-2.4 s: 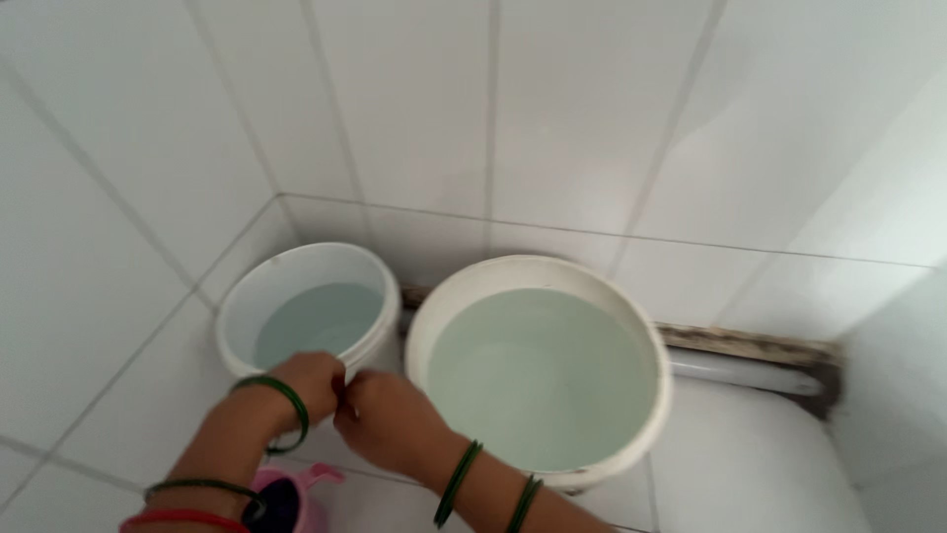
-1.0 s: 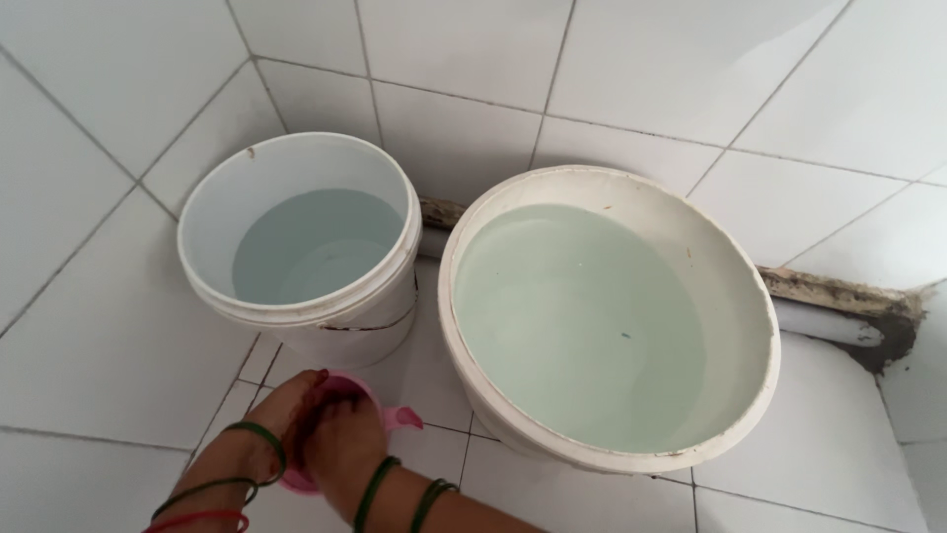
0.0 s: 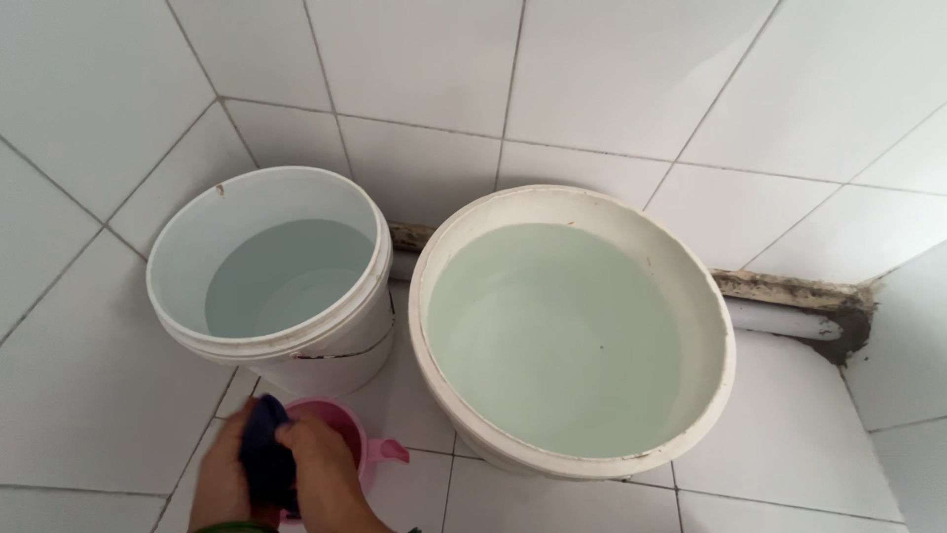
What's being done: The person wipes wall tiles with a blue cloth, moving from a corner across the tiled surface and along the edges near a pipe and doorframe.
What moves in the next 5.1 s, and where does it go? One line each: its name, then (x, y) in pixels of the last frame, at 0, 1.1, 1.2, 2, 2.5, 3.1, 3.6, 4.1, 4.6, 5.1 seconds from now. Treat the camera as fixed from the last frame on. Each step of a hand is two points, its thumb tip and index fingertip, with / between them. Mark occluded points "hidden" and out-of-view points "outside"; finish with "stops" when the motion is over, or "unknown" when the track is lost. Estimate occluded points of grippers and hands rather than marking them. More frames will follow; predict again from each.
blue cloth: (266, 452) (302, 407) (305, 405) (525, 346) outside outside outside outside outside hidden
left hand: (226, 417)/(248, 402) (317, 389)/(311, 412) (318, 381)/(318, 408) (471, 233)/(477, 254) (939, 209)/(838, 252) outside outside outside outside unknown
right hand: (293, 438)/(282, 437) (331, 390)/(280, 421) (335, 394)/(287, 419) (511, 244)/(462, 283) outside outside outside outside outside unknown

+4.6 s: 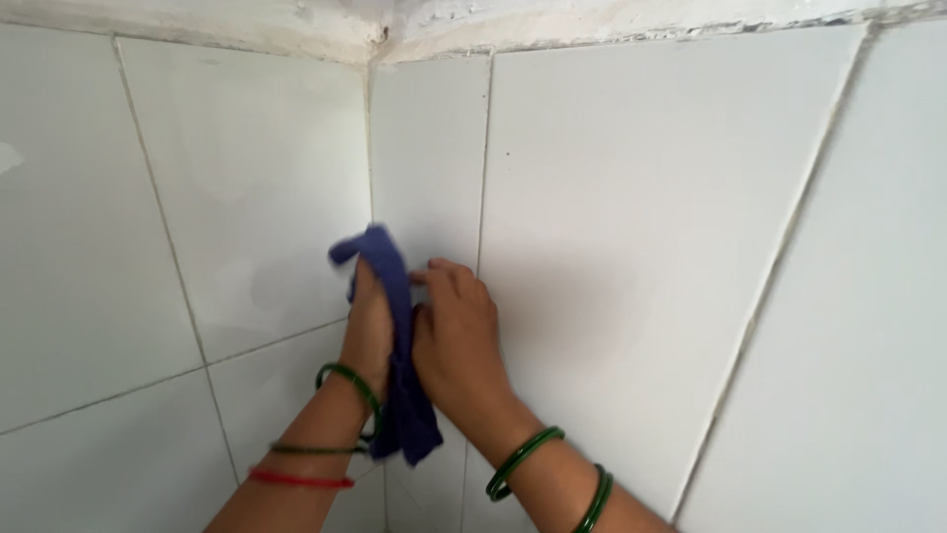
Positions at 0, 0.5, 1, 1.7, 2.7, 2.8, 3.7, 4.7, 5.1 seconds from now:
blue cloth: (397, 338) (469, 185) (420, 182) (437, 257) (459, 305) (461, 275) (438, 291) (412, 319) (455, 230)
left hand: (364, 260)/(413, 267) (493, 202)/(474, 167) (401, 121)/(393, 110) (446, 215)/(421, 176) (472, 277)/(440, 251) (491, 262)/(459, 234) (446, 264)/(428, 252) (394, 278)/(433, 273) (424, 210)/(452, 195)
right hand: (424, 301)/(410, 269) (497, 278)/(515, 212) (454, 317)/(447, 283) (483, 157)/(497, 79) (521, 135)/(549, 70) (516, 135)/(545, 78) (531, 144)/(555, 84) (426, 327)/(421, 262) (443, 238)/(441, 200)

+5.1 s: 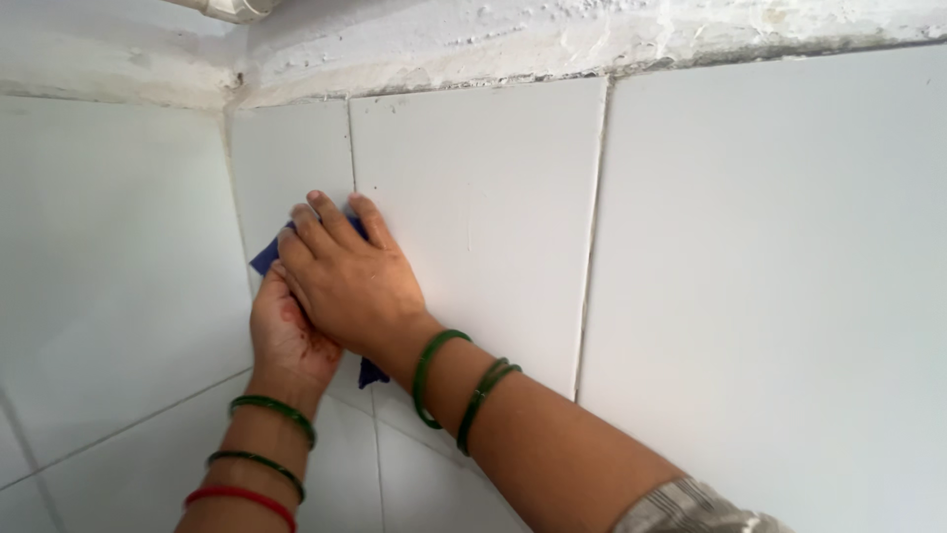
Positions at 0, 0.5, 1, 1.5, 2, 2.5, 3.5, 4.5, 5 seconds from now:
blue cloth: (303, 266) (275, 345) (308, 391) (414, 346) (523, 369) (429, 365) (362, 463) (328, 468) (351, 529)
left hand: (271, 251)/(298, 234) (283, 402)/(287, 369) (310, 421)/(314, 400) (453, 422)/(425, 354) (554, 483)/(514, 400) (464, 436)/(429, 376) (396, 499)/(393, 466) (355, 523)/(347, 478) outside
right hand: (289, 275)/(283, 240) (297, 392)/(277, 337) (331, 436)/(304, 381) (438, 401)/(419, 331) (501, 449)/(517, 373) (444, 427)/(441, 356) (410, 511)/(376, 463) (340, 516)/(333, 455) outside/(353, 528)

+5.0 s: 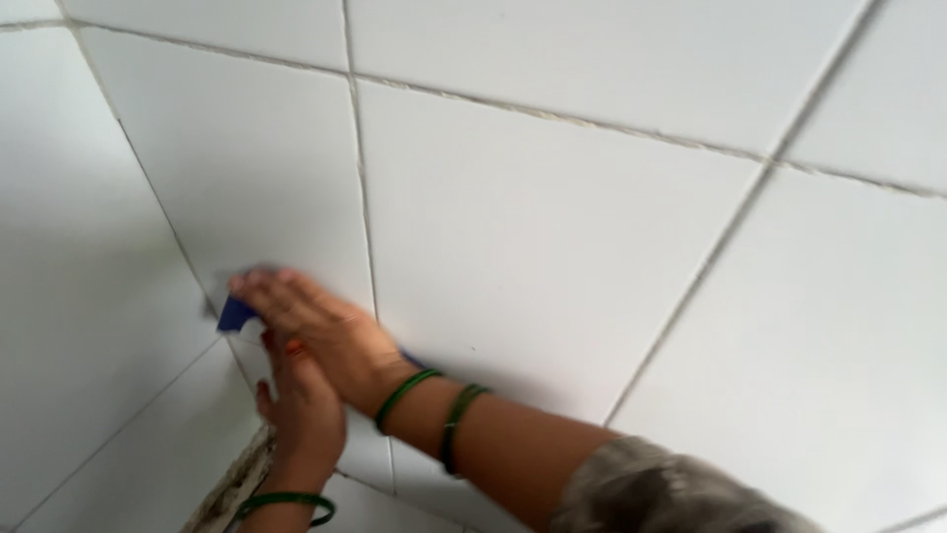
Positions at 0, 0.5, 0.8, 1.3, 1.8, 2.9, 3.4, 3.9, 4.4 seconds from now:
blue cloth: (241, 308) (446, 298) (327, 301) (214, 318) (289, 310) (185, 369) (254, 420) (249, 429) (301, 468)
left hand: (307, 336)/(293, 314) (487, 393)/(444, 307) (381, 388)/(338, 311) (275, 358)/(254, 324) (336, 364)/(306, 320) (243, 398)/(219, 365) (265, 433)/(299, 450) (296, 454)/(279, 423) (256, 448)/(267, 441)
right hand: (312, 351)/(243, 306) (438, 346)/(455, 286) (342, 352)/(325, 299) (274, 358)/(221, 312) (325, 375)/(282, 326) (240, 414)/(193, 367) (300, 458)/(256, 418) (286, 475)/(252, 428) (298, 506)/(257, 464)

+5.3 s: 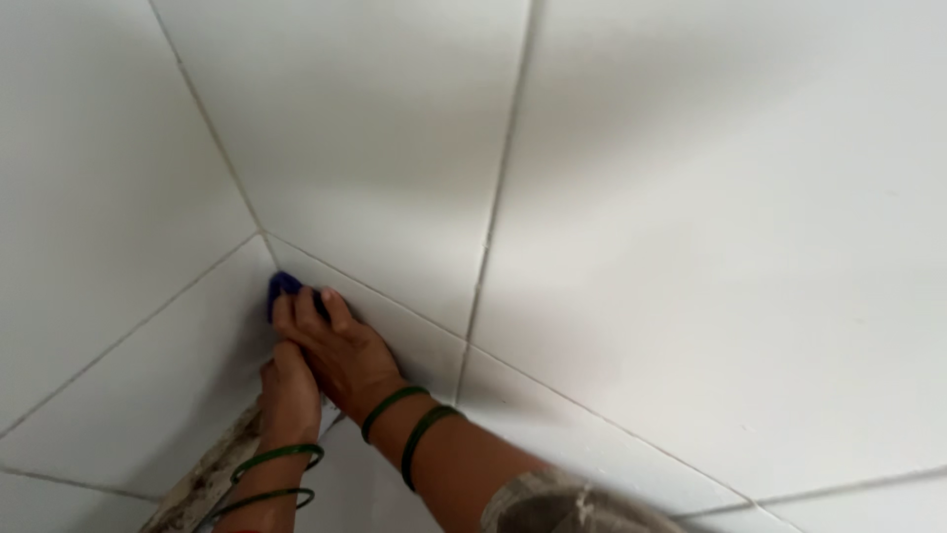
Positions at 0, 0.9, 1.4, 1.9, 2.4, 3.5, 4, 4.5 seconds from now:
blue cloth: (287, 293) (267, 355) (248, 368) (273, 379) (296, 421) (313, 363) (308, 465) (332, 405)
left hand: (283, 339)/(317, 356) (205, 406)/(217, 384) (188, 422)/(188, 430) (181, 463)/(176, 484) (206, 447)/(222, 441) (188, 447)/(213, 436) (189, 436)/(213, 426) (194, 438)/(220, 421)
right hand: (308, 350)/(297, 317) (231, 447)/(250, 373) (236, 434)/(227, 378) (314, 410)/(283, 386) (242, 468)/(259, 427) (356, 361)/(333, 317) (247, 498)/(243, 443) (340, 409)/(335, 367)

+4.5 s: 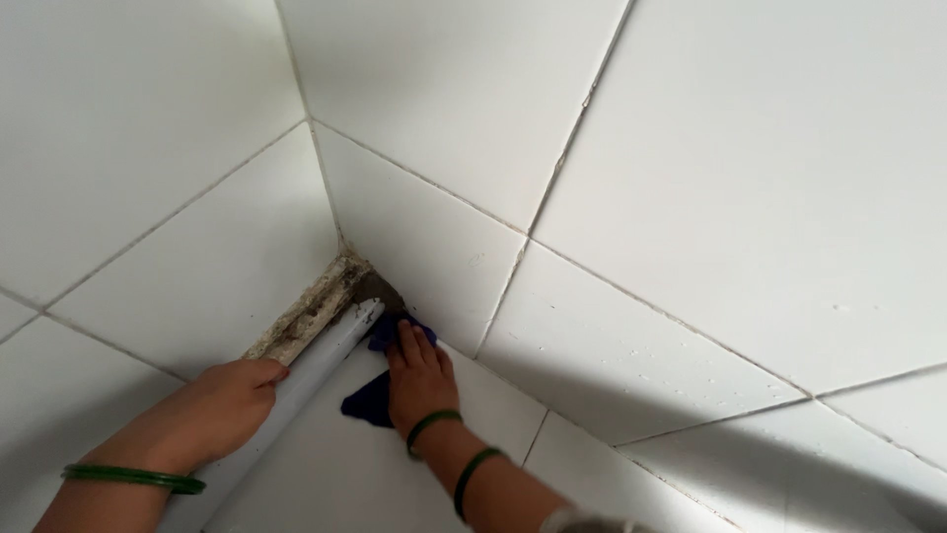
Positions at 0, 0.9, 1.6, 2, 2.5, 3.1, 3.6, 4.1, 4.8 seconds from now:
blue cloth: (385, 373) (389, 345) (330, 423) (413, 376) (524, 108) (570, 264) outside hidden hidden
left hand: (260, 393)/(281, 380) (265, 400)/(281, 394) (324, 398)/(339, 368) (407, 326)/(403, 350) (547, 152)/(478, 54) (609, 274)/(499, 249) outside unknown
right hand: (393, 378)/(388, 336) (415, 383)/(395, 343) (320, 426)/(327, 396) (439, 394)/(467, 353) (569, 213)/(578, 70) (632, 369)/(623, 275) unknown

